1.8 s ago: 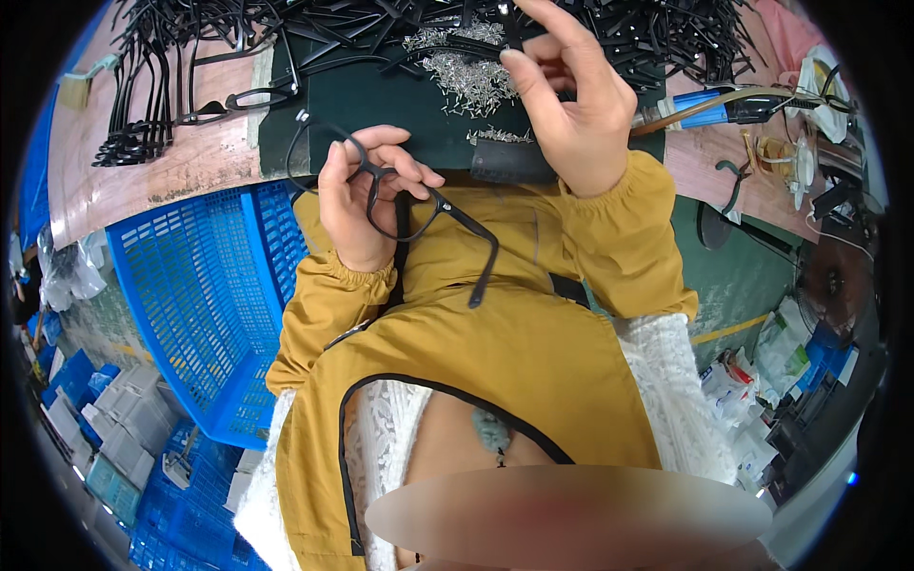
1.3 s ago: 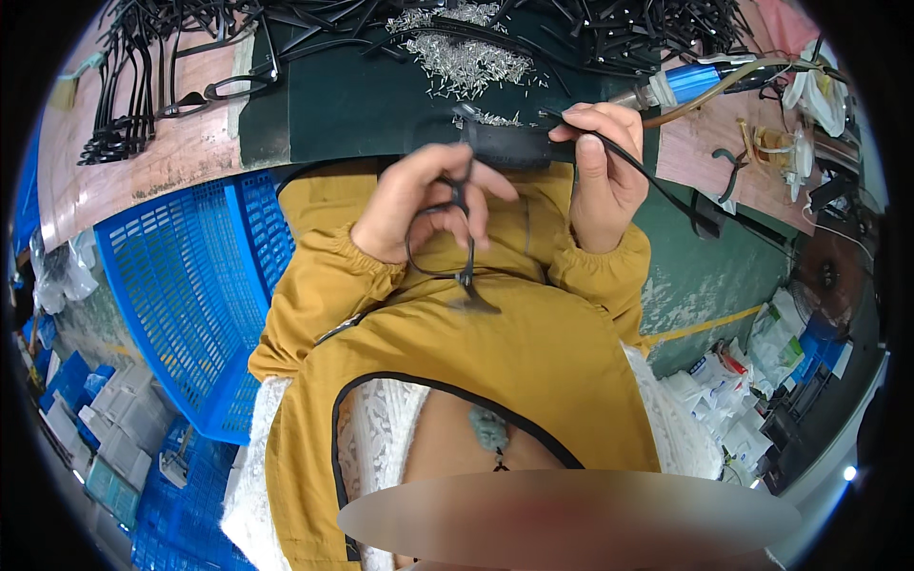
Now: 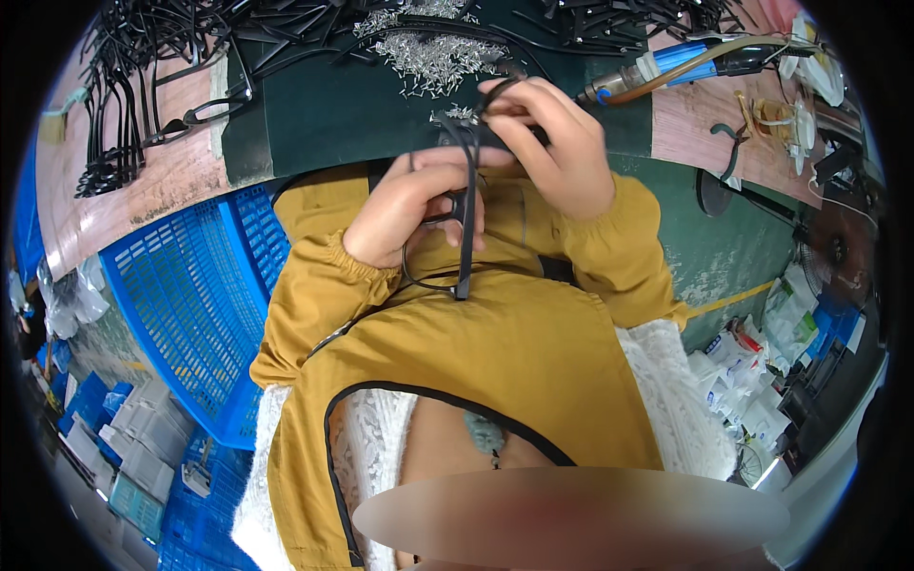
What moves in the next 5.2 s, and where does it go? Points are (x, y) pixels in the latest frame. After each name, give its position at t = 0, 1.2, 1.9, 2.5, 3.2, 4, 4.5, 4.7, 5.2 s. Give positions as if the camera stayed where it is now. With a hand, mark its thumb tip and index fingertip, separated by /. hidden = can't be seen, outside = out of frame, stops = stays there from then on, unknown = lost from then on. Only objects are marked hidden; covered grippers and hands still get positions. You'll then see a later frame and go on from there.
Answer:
blue and black electric screwdriver: (685, 63) (629, 104) (600, 102) (626, 41) (592, 49) (704, 74) (687, 61) (704, 77) (704, 77)
black glasses frame: (457, 208) (480, 224) (479, 229) (437, 193) (456, 225) (155, 251) hidden hidden hidden
black temple arm: (503, 87) (392, 102) (393, 104) (462, 141) (548, 197) (223, 170) hidden hidden hidden
left hand: (458, 167)/(496, 152) (488, 175)/(497, 175) (490, 177)/(500, 177) (471, 167)/(475, 138) (460, 203)/(488, 174) (169, 236)/(144, 231) (190, 81)/(192, 94) (210, 1)/(202, 8) outside
right hand: (510, 118)/(503, 107) (680, 123)/(623, 58) (657, 125)/(598, 70) (682, 11)/outside (635, 15)/(575, 2) (721, 58)/(687, 39) (630, 12)/outside outside outside

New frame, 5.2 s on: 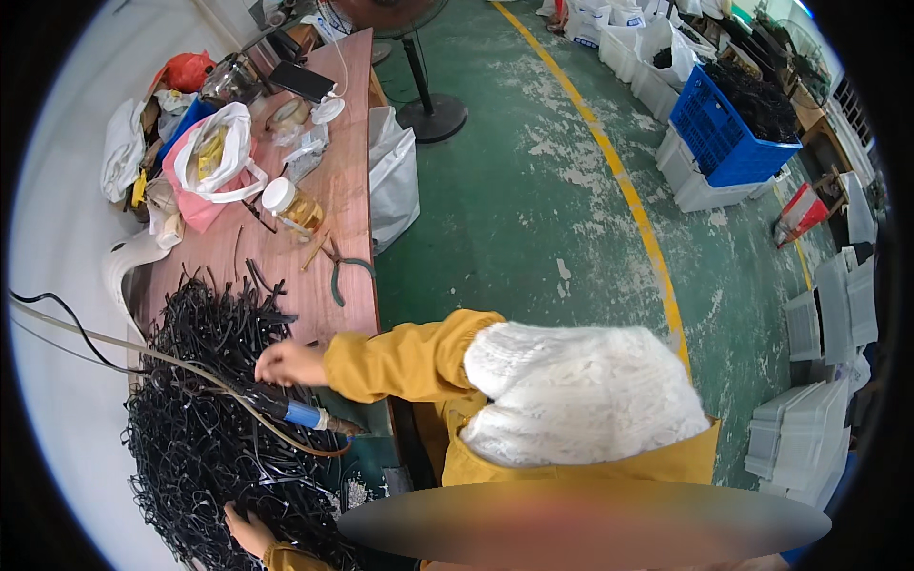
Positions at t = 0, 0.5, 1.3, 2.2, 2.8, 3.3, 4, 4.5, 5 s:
black glasses frame: hidden hidden (396, 535) (400, 499) (392, 534) (430, 508) stops
black temple arm: hidden hidden (370, 452) (355, 473) (359, 449) (366, 443) (366, 449) (365, 448) (375, 456)
left hand: (245, 516)/(228, 502) (199, 505)/(182, 505) (386, 528)/(362, 533) (419, 498)/(386, 497) (393, 530)/(382, 530) (441, 486)/(413, 506) stops
right hand: (267, 374)/(260, 377) (361, 454)/(359, 451) (379, 468)/(379, 466) (357, 484)/(358, 479) (365, 480)/(367, 481) (382, 467)/(378, 464) (381, 470)/(375, 468) stops

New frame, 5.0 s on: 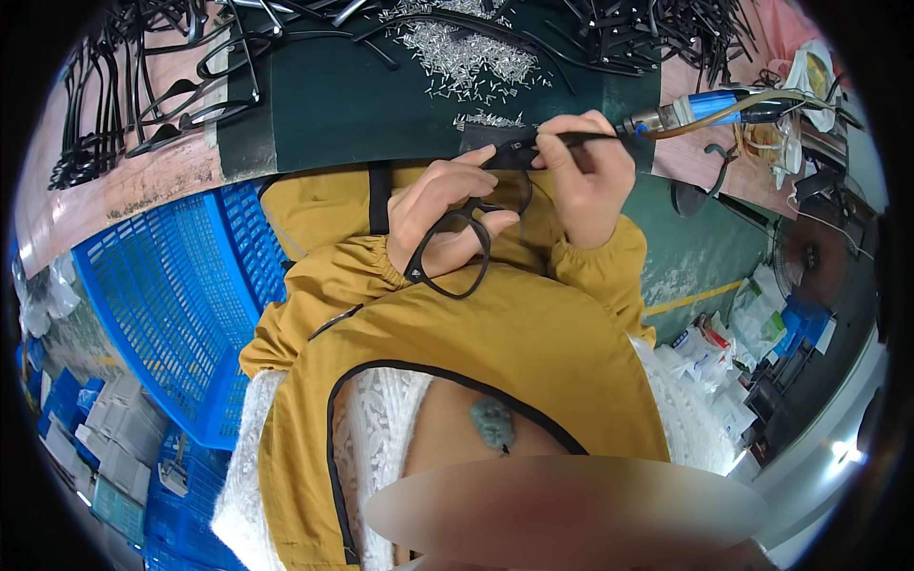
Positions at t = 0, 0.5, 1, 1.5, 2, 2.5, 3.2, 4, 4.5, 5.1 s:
blue and black electric screwdriver: (711, 107) (711, 107) (711, 107) (711, 107) (711, 107) (711, 107) (711, 107) (711, 107) (679, 77) (676, 151)
black glasses frame: (473, 206) (386, 140) (398, 152) (398, 150) (483, 186) (498, 223) (508, 227) (510, 194) (504, 197) (509, 230)
black temple arm: (586, 137) (524, 220) (530, 229) (525, 230) (561, 261) (482, 308) (534, 303) (520, 337) (443, 345) (369, 261)
black temple arm: hidden hidden hidden hidden (583, 176) (574, 115) (550, 131) (520, 73) (394, 49) (453, 91)
left hand: (514, 221)/(484, 180) (402, 122)/(417, 90) (377, 99)/(436, 104) (375, 98)/(432, 99) (472, 128)/(491, 149) (499, 181)/(527, 185) (506, 189)/(533, 189) (504, 140)/(501, 91) (473, 150)/(503, 146) (510, 177)/(521, 178)
right hand: (540, 132)/(543, 124) (520, 9)/outside outside unknown

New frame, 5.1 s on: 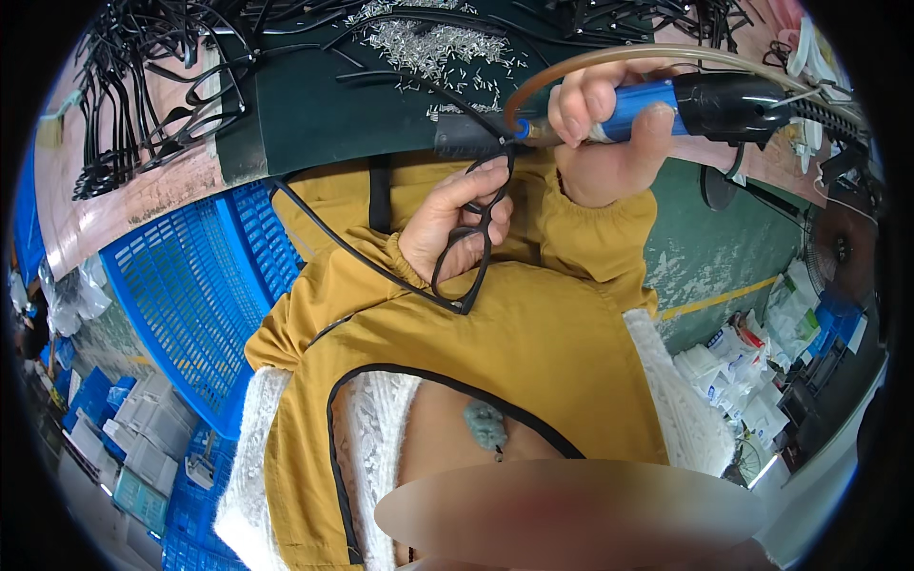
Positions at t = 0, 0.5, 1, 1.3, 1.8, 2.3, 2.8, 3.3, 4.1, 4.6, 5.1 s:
blue and black electric screwdriver: (640, 110) (665, 69) (630, 68) (605, 58) (691, 69) (693, 54) stops
black glasses frame: (484, 217) (476, 223) (449, 218) (444, 219) (176, 270) (210, 104) (176, 115) stops
black temple arm: (357, 254) (463, 319) (508, 333) (499, 341) (128, 209) hidden hidden hidden hidden hidden hidden
black temple arm: (428, 86) (415, 76) (557, 196) (545, 196) (253, 207) (309, 76) hidden hidden (313, 39) stops
black glasses frame: hidden hidden hidden hidden hidden hidden hidden hidden (407, 181) (445, 199) (354, 138)
black temple arm: hidden hidden hidden hidden hidden hidden hidden (776, 99) (547, 94) (558, 100) (487, 218)
left hand: (492, 165)/(507, 166) (479, 154)/(514, 167) (469, 193)/(487, 180) (474, 192)/(483, 175) (186, 247)/(168, 230) (199, 84)/(213, 78) outside unknown
right hand: (668, 120)/(635, 58) (704, 74)/(660, 29) (673, 66)/(619, 29) (634, 28)/(596, 7) (724, 56)/(693, 30) (697, 40)/(700, 30) (663, 34)/(662, 16) (797, 84)/(801, 77) (491, 113)/(486, 99) (492, 104)/(491, 91) outside

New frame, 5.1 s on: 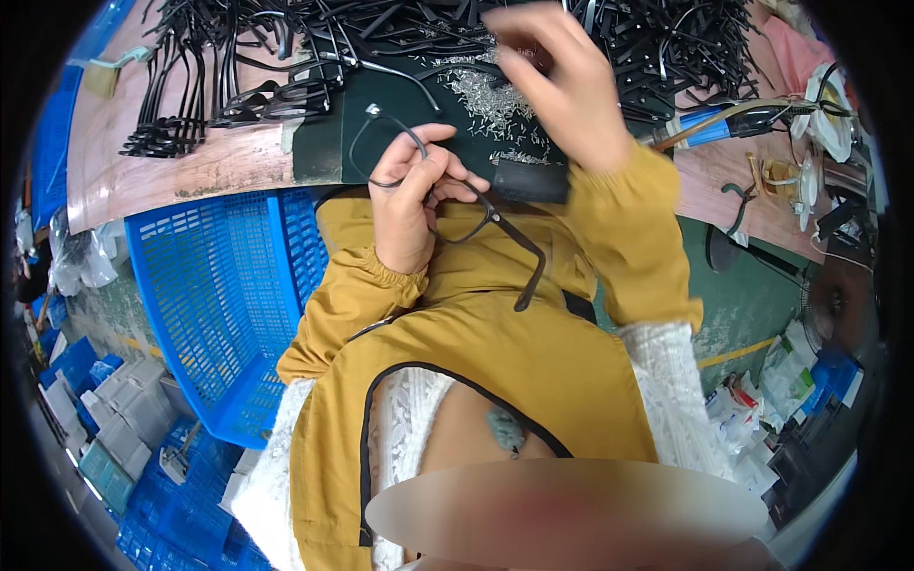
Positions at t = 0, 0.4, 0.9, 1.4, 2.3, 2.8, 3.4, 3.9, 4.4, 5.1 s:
blue and black electric screwdriver: (704, 126) (704, 126) (704, 126) (704, 126) (695, 121) (665, 114) (655, 173) (672, 140) (655, 134) (634, 117)
black glasses frame: (428, 164) (471, 202) (513, 241) (511, 245) (494, 201) (526, 256) (520, 255) (516, 257) (494, 242) (476, 228)
black temple arm: (531, 250) (524, 288) (514, 329) (508, 340) (488, 340) (413, 292) (402, 291) (395, 297) (539, 342) (509, 339)
black temple arm: hidden (487, 26) (609, 182) (600, 155) (478, 90) (506, 148) (471, 137) (479, 125) (579, 237) (570, 240)
right hand: (507, 55)/(491, 24) outside (587, 183)/(581, 158) (559, 166)/(562, 159) (727, 97)/(709, 65) (705, 84)/(673, 62) (684, 190)/(656, 133) (713, 152)/(668, 104) (693, 118)/(649, 82) (680, 102)/(624, 84)

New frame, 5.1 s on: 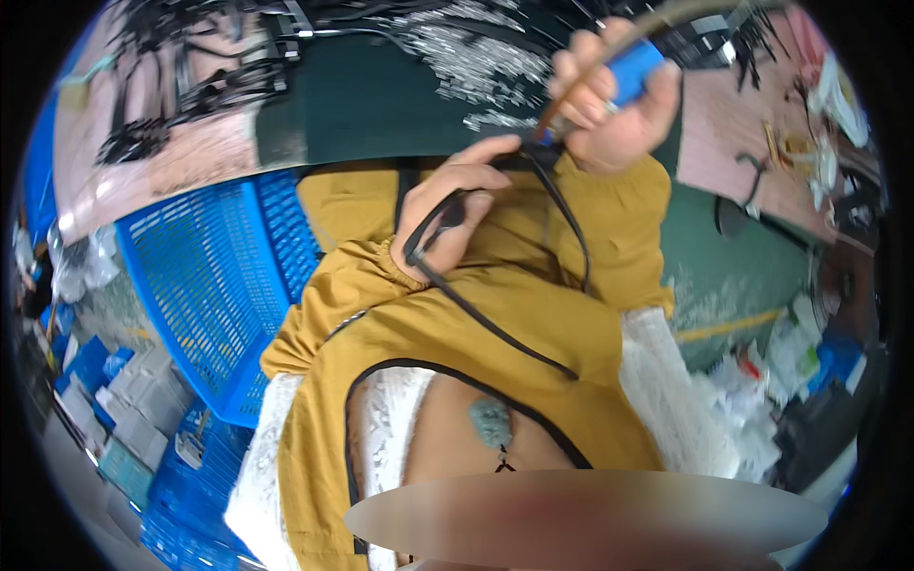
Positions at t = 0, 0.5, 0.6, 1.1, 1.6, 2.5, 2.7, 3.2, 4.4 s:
blue and black electric screwdriver: (633, 71) (707, 83) (708, 81) (714, 86) stops
black glasses frame: (454, 203) (165, 148) (201, 101) stops
black temple arm: (564, 211) (369, 31) (369, 31) (365, 32) (365, 32) (365, 32) (365, 32) (365, 32) hidden
black glasses frame: hidden hidden hidden hidden hidden hidden (422, 136) (459, 208) (363, 138)
black temple arm: hidden hidden hidden (657, 9) (779, 163) (606, 140) (575, 131) (542, 122) (392, 155)
left hand: (488, 191)/(498, 184) (188, 136)/(150, 132) (180, 119)/(141, 111) (237, 18)/(229, 15) unknown
right hand: (689, 58)/(620, 34) (735, 85)/(706, 53) (735, 92)/(702, 48) (658, 7)/(669, 16) (797, 223)/(796, 199) (562, 133)/(560, 118) (547, 129)/(546, 119) (515, 115)/(517, 104) (468, 36)/(471, 28)

